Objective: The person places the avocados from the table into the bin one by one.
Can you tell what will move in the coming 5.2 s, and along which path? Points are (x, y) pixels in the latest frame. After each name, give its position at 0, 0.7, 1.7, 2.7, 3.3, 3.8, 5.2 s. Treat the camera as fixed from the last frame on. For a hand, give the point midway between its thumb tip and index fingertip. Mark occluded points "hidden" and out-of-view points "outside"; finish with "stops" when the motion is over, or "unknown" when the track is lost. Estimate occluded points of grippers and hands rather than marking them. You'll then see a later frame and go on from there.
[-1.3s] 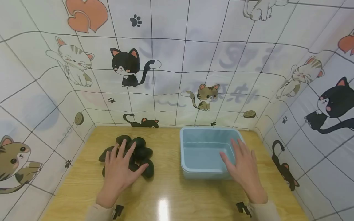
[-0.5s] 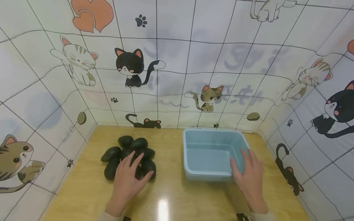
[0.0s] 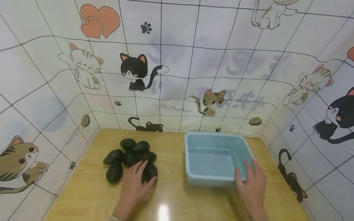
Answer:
dark green avocado: (150, 173) (150, 173) (154, 173) (155, 172) (155, 171) (155, 171) (157, 168)
left hand: (153, 169) (154, 171) (159, 172) (160, 171) (160, 170) (161, 169) (162, 168)
right hand: (243, 166) (243, 175) (240, 178) stops

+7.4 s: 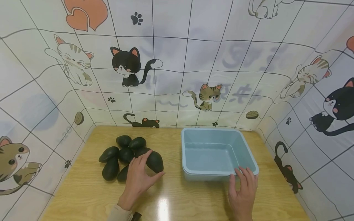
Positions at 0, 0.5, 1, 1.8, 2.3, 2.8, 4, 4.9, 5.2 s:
dark green avocado: (154, 162) (155, 161) (155, 159) (155, 158) (156, 157) (156, 155) (158, 155) (164, 155) (166, 154)
left hand: (160, 162) (160, 161) (160, 160) (160, 158) (162, 157) (161, 155) (164, 155) (170, 154) (172, 154)

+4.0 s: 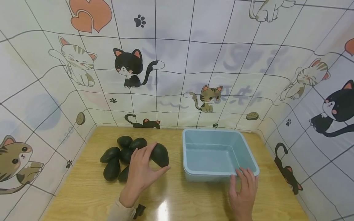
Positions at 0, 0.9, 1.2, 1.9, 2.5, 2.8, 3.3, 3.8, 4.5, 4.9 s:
dark green avocado: (159, 155) (166, 155) (169, 153) (175, 155) (182, 157) (184, 156) (189, 154) (190, 154) (191, 155) (194, 154)
left hand: (165, 156) (171, 155) (174, 154) (178, 155) (186, 158) (188, 157) (190, 154) (193, 154) (196, 155) (198, 154)

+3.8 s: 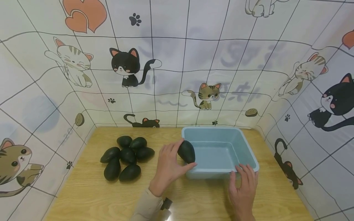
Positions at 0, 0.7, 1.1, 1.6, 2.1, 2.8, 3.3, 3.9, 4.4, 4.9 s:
dark green avocado: (186, 152) (189, 153) (191, 152) (193, 152) (194, 151) (195, 152) (211, 154) stops
left hand: (193, 152) (195, 153) (197, 152) (200, 152) (200, 151) (201, 151) (199, 150) (196, 152) (194, 152) (193, 154)

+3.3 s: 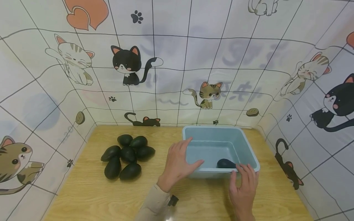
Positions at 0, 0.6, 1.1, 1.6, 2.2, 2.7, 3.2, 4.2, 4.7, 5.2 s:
left hand: (200, 149) (197, 151) (195, 151) (194, 153) (190, 153) (188, 153) (185, 153) (178, 153) (176, 153) (171, 153)

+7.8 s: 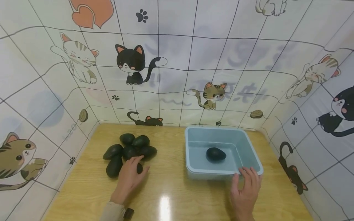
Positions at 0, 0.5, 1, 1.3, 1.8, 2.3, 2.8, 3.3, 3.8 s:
dark green avocado: (132, 170) (132, 170) (132, 171) (132, 171) (132, 169) (133, 168) (136, 165) (137, 164) (140, 162)
left hand: (148, 162) (145, 163) (142, 165) (142, 166) (142, 165) (144, 164) (146, 160) (147, 159) (150, 157)

